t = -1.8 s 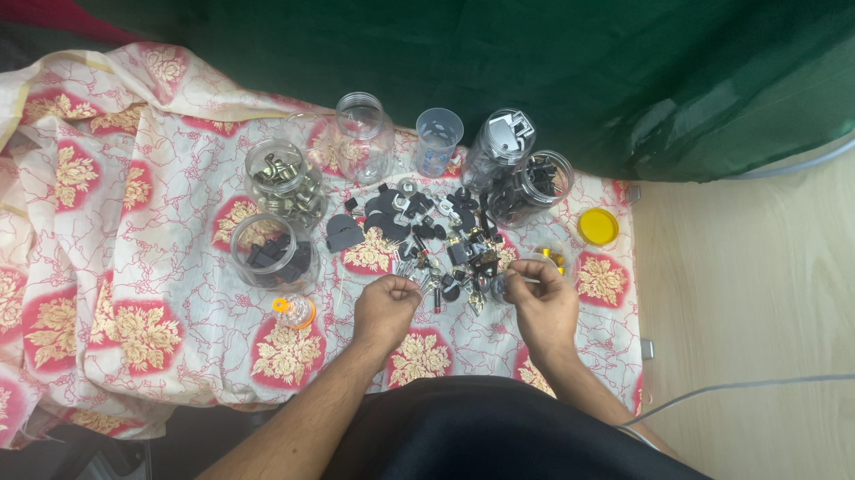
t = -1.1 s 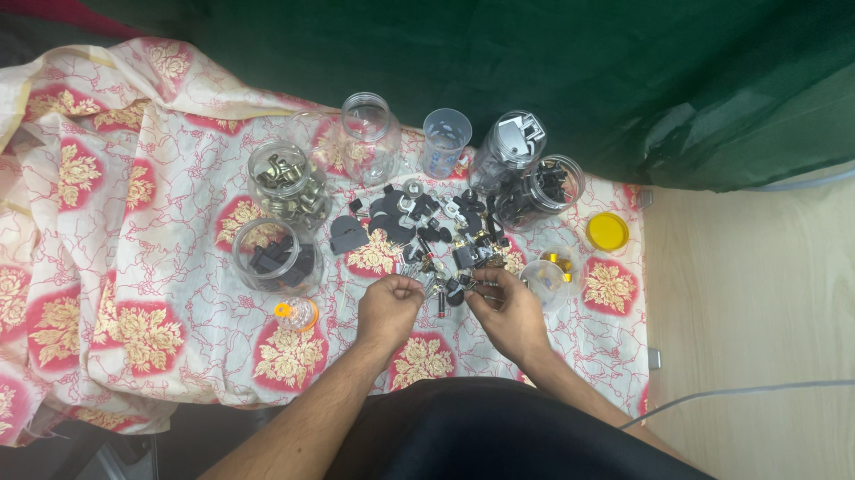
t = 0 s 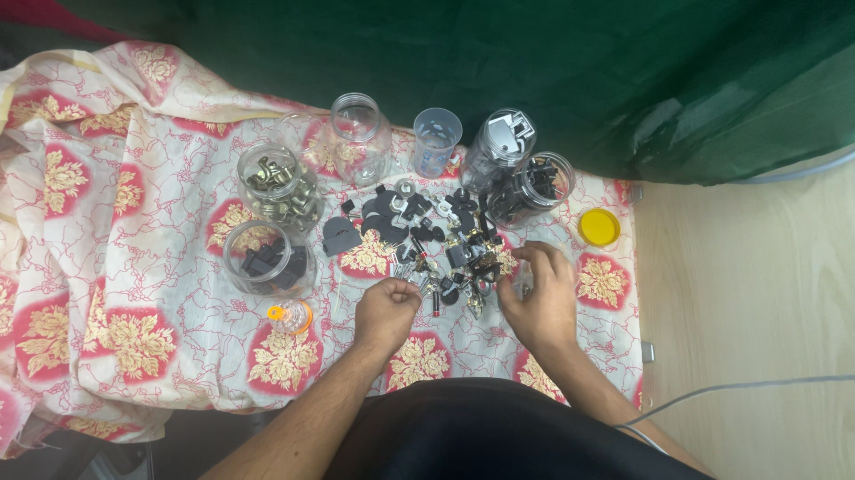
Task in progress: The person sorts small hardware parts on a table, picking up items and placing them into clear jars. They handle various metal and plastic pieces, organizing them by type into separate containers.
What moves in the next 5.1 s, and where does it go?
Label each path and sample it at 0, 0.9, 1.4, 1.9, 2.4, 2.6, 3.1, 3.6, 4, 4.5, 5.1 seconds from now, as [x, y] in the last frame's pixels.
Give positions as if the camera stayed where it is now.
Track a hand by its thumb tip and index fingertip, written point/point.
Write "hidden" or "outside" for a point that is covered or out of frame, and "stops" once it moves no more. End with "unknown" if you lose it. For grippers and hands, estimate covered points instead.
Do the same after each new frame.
small clear plastic cup: [526, 281] [543, 297] stops
small silver screw: hidden hidden hidden hidden hidden hidden hidden hidden [458, 248] [445, 276] [545, 276]
left hand: [416, 299]/[418, 297] [412, 297]/[413, 295] [409, 298]/[410, 296] [405, 298]/[406, 296] [404, 299]/[405, 298] [405, 299]/[406, 298] [405, 299]/[406, 298] [407, 298]/[408, 297] [414, 284]/[417, 283] [444, 277]/[446, 269] [423, 291]/[424, 289]
right hand: [505, 280]/[520, 252] [441, 289]/[453, 258] [433, 293]/[438, 267] [444, 263]/[478, 238] [452, 266]/[481, 249] [451, 268]/[477, 252] [451, 272]/[475, 264] [452, 272]/[475, 272] [462, 257]/[463, 248] [459, 279]/[448, 273] [543, 279]/[545, 275]

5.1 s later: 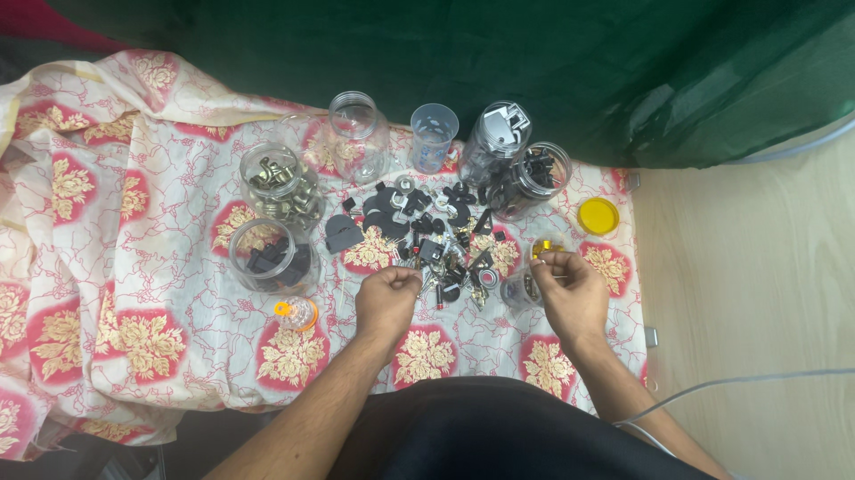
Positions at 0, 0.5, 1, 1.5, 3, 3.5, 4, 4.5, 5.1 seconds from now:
small metal screw: hidden hidden hidden hidden [449, 261] [445, 268] [439, 270] [450, 269] [539, 243]
left hand: [418, 279]/[419, 277] [412, 306]/[414, 305] [408, 322]/[408, 328] [404, 322]/[402, 327] [423, 276]/[424, 274] [443, 274]/[440, 267] [436, 278]/[438, 274] [446, 270]/[455, 280] [426, 272]/[426, 275]
right hand: [537, 263]/[539, 261] [530, 262]/[535, 261] [439, 334]/[443, 325] [441, 280]/[440, 267] [452, 264]/[452, 260] [455, 267]/[452, 265] [446, 265]/[441, 267] [455, 270]/[450, 264] [535, 243]/[543, 243]

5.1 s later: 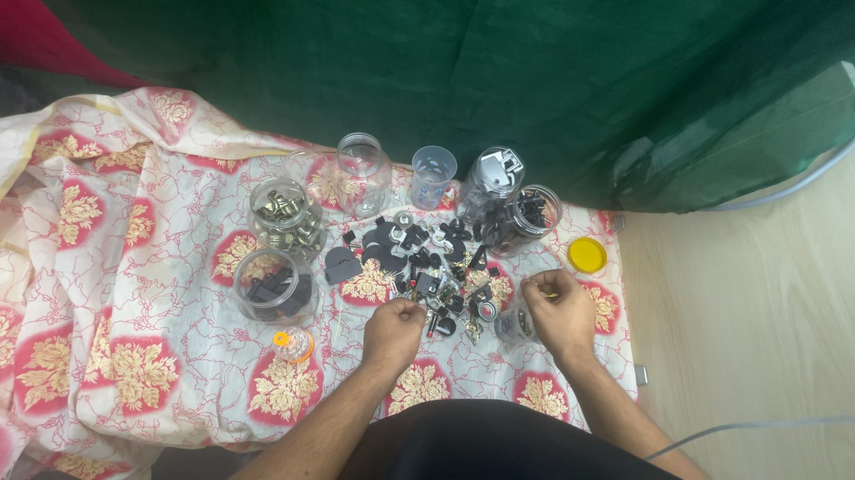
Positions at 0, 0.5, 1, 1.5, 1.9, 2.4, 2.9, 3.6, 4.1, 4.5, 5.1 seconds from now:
black crescent plate: hidden hidden hidden [388, 257] [388, 257] [388, 257] [388, 257] [380, 262] [375, 267] [380, 274] [380, 274]
small metal screw: [529, 283] [527, 299] [525, 300] hidden hidden hidden hidden hidden hidden hidden hidden
left hand: [421, 309]/[421, 312] [419, 310]/[417, 311] [416, 314]/[417, 317] [413, 317]/[413, 319] [404, 318]/[407, 320] [386, 285]/[363, 264] [392, 289]/[395, 279] [386, 287]/[388, 271] [409, 279]/[406, 279] [442, 289]/[447, 285] [459, 290]/[459, 293]
right hand: [525, 283]/[533, 283] [524, 300]/[534, 300] [520, 303]/[531, 301] [511, 297]/[517, 296] [462, 309]/[466, 306] [434, 346]/[433, 336] [436, 354]/[437, 338] [437, 333]/[437, 323] [447, 317]/[444, 307] [454, 311]/[451, 299] [469, 296]/[465, 297]

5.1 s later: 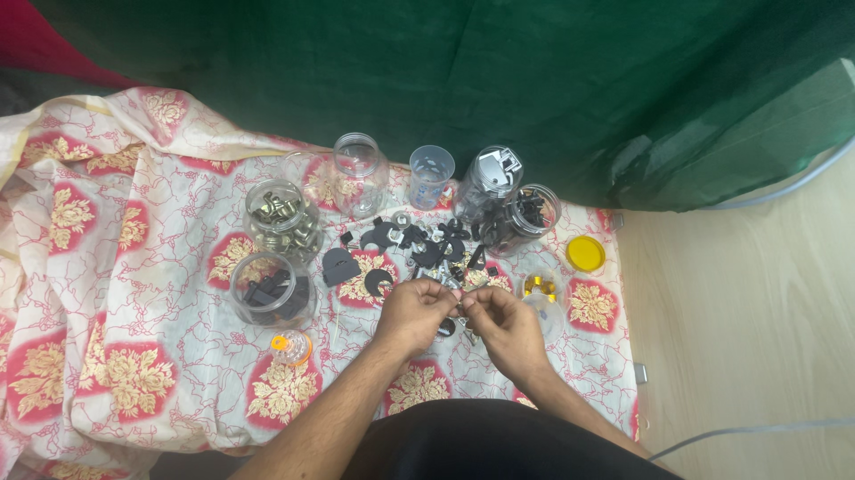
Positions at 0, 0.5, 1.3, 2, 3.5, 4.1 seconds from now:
small metal fastener: [460, 303] [455, 301] [456, 303] [461, 301] [536, 302] hidden
left hand: [457, 297]/[457, 299] [451, 285]/[452, 311] [449, 288]/[451, 319] [455, 308]/[455, 307] [416, 319]/[420, 316] [386, 332]/[364, 326]
right hand: [467, 303]/[463, 304] [461, 306]/[459, 302] [459, 312]/[458, 299] [467, 310]/[467, 296] [535, 305]/[541, 298] [436, 337]/[438, 336]

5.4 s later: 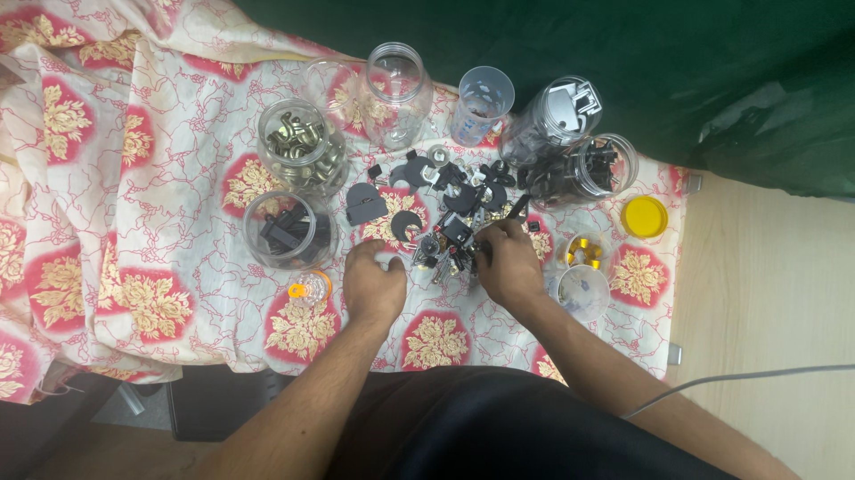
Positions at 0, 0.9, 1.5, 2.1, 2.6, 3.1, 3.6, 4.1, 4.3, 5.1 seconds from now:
left hand: [394, 262]/[380, 247] [408, 231]/[399, 219] [417, 237]/[418, 218] [414, 290]/[423, 285] [401, 253]/[406, 229] [442, 317]/[443, 324] [426, 281]/[428, 282] [423, 280]/[424, 281] [422, 281]/[425, 282] [469, 242]/[469, 241]
right hand: [481, 254]/[479, 240] [548, 225]/[547, 227] [585, 267]/[587, 263] [489, 296]/[484, 288] [481, 272]/[490, 243] [459, 330]/[465, 326] [450, 268]/[445, 251] [445, 265]/[441, 255] [447, 263]/[446, 256] [487, 250]/[486, 239]

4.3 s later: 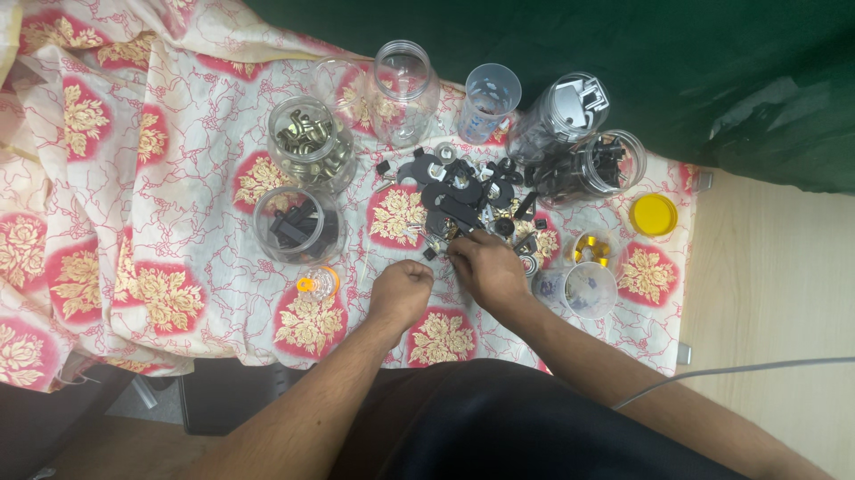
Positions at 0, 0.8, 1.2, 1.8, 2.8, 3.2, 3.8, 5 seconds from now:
tiny silver fastener: hidden [483, 236] [519, 195] [535, 190] [561, 204] [633, 237] [616, 249] hidden
left hand: [428, 275]/[431, 277] [474, 236]/[475, 236] [512, 200]/[512, 193] [527, 193]/[530, 181] [507, 208]/[505, 203] [493, 219]/[493, 214] [472, 231]/[473, 225] [416, 217]/[397, 189]
right hand: [453, 258]/[452, 251] [493, 244]/[492, 234] [528, 208]/[526, 195] [543, 199]/[543, 185] [568, 214]/[565, 197] [643, 234]/[638, 232] [622, 250]/[619, 249] [549, 239]/[546, 234]

